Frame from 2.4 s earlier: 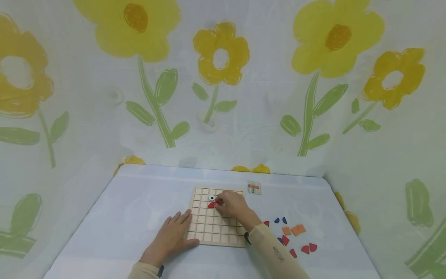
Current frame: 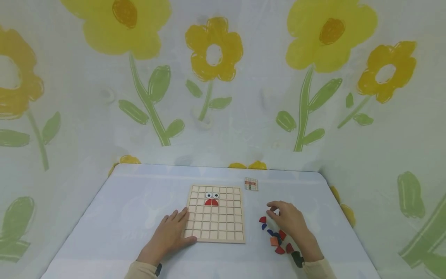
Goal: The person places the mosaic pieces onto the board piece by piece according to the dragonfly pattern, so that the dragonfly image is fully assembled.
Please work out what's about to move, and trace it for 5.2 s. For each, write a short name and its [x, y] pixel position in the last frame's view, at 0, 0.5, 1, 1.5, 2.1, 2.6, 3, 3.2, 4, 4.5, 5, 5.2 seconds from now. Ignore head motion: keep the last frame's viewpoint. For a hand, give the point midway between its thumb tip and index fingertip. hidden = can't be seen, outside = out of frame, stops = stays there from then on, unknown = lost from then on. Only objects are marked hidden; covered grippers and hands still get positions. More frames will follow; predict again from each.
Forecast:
red quarter-circle piece: [263, 220] [263, 220] [261, 219] [257, 218] [255, 221] [241, 211] [227, 206] [220, 205] [208, 208] stops
right hand: [266, 211] [265, 223] [261, 221] [255, 222] [253, 224] [238, 215] [224, 209] [217, 207] [204, 212] stops

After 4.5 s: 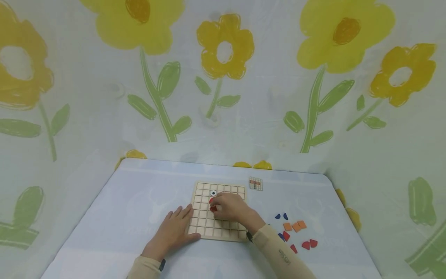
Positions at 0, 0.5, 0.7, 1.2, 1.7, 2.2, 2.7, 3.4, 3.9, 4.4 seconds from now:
right hand: [211, 212] [210, 212] [210, 211] [209, 209] [211, 210] [221, 205] [268, 209] [294, 244] [293, 256] [291, 254]

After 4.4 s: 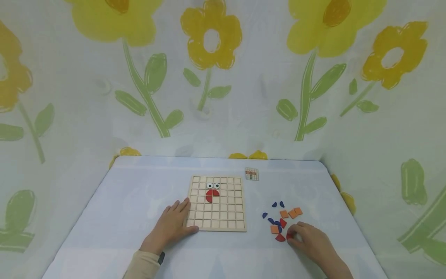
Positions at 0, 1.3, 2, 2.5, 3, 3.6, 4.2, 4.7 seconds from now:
red quarter-circle piece: [290, 236] [283, 220] [261, 223] [261, 223] [260, 223] [258, 217] [233, 202] [223, 196]
right hand: [288, 242] [280, 223] [260, 224] [259, 225] [258, 226] [255, 221] [231, 206] [220, 199]

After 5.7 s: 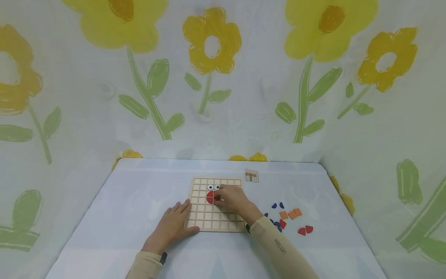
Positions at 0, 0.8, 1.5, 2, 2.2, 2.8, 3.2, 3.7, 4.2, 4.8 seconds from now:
orange square piece: [284, 215] [284, 215] [284, 215] [284, 215] [284, 215] [284, 215] [283, 214] [283, 214] [283, 214] [264, 204]
right hand: [213, 203] [213, 203] [214, 203] [226, 201] [240, 198] [279, 211] [282, 217] [281, 218] [281, 218] [261, 208]

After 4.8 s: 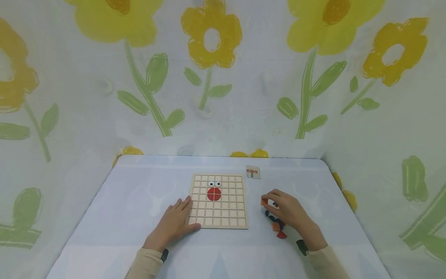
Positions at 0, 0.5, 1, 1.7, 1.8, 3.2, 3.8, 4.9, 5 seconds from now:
orange square piece: [265, 201] [246, 188] [231, 178] [225, 188] stops
right hand: [262, 205] [244, 191] [229, 180] [220, 191] [220, 192] [226, 186] [245, 185] [294, 211] [294, 212]

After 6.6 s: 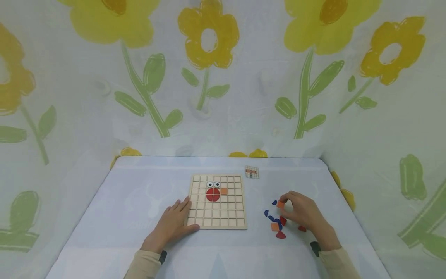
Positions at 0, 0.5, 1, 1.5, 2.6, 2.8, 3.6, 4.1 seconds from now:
orange square piece: [281, 205] [272, 202] [254, 196] [230, 198] [224, 198] stops
right hand: [280, 208] [270, 206] [254, 199] [229, 200] [221, 200] [221, 200] [222, 199] [248, 191]

